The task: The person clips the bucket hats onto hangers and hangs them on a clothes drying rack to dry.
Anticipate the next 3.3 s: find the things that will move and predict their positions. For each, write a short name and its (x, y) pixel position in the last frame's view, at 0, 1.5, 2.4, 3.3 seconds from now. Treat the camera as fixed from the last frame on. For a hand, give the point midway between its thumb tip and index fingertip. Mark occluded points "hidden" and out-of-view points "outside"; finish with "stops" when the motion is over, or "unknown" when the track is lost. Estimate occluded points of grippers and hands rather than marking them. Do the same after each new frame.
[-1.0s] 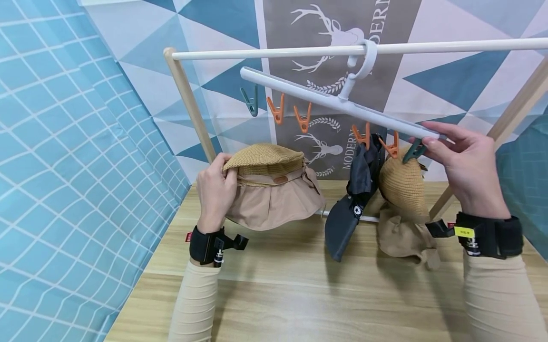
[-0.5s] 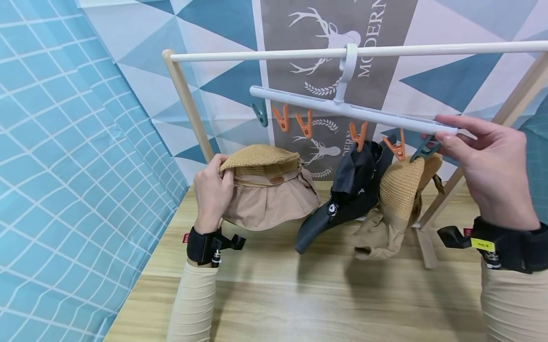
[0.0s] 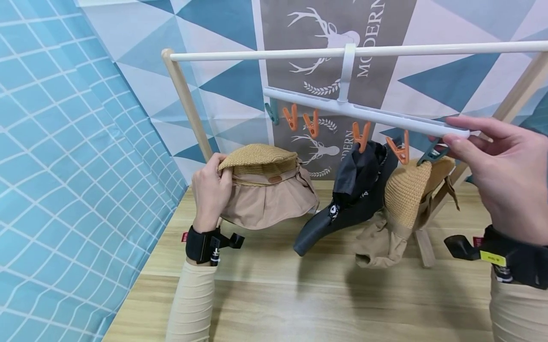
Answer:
pale blue clip hanger: (342, 107) (365, 108) (365, 107) (360, 99)
right hand: (448, 127) (446, 168) (421, 185) (419, 178)

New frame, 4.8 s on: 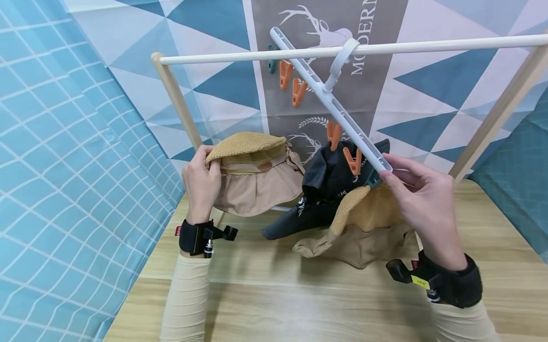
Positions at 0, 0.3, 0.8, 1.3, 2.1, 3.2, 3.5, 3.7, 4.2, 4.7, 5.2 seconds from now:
tan bucket hat with woven crown: hidden (249, 172) (259, 156) (265, 155) (267, 154) (292, 147) (293, 148) (293, 148) (295, 146) (298, 145) hidden

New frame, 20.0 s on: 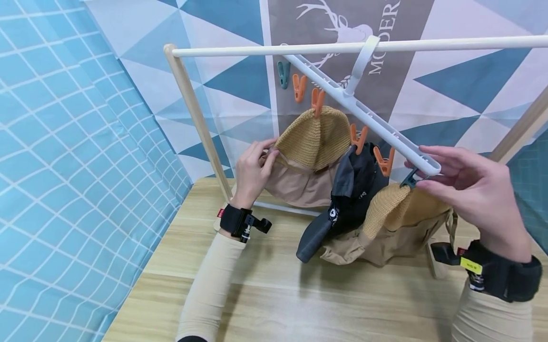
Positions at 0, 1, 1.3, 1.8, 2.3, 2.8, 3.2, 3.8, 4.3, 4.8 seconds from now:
tan bucket hat with woven crown: (308, 157) (308, 165) (304, 166) (283, 166) (278, 168) (276, 171) (271, 171) stops
pale blue clip hanger: (347, 100) (346, 105) (339, 105) (311, 104) (305, 105) (303, 104) (300, 104) stops
left hand: (273, 145) (274, 157) (270, 159) (247, 159) (245, 171) (245, 180) (240, 171) (234, 166) stops
right hand: (424, 162) (454, 142) (449, 134) (414, 128) (405, 117) (397, 110) (391, 118) (392, 129) (429, 145) (502, 139)

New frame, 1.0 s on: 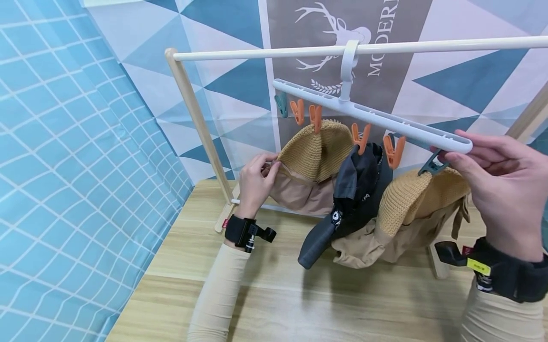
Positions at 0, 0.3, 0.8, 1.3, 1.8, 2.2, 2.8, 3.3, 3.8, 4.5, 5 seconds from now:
tan bucket hat with woven crown: (308, 166) (304, 167) (283, 167) (279, 169) (276, 173) (271, 172) stops
pale blue clip hanger: (344, 106) (338, 107) (310, 106) (305, 106) (302, 106) (300, 106) stops
left hand: (275, 159) (270, 161) (248, 161) (245, 173) (246, 182) (240, 173) (235, 167) (237, 167) stops
right hand: (453, 142) (447, 134) (412, 129) (403, 118) (396, 111) (390, 119) (391, 130) (427, 146) (499, 139) (484, 174) (480, 179)

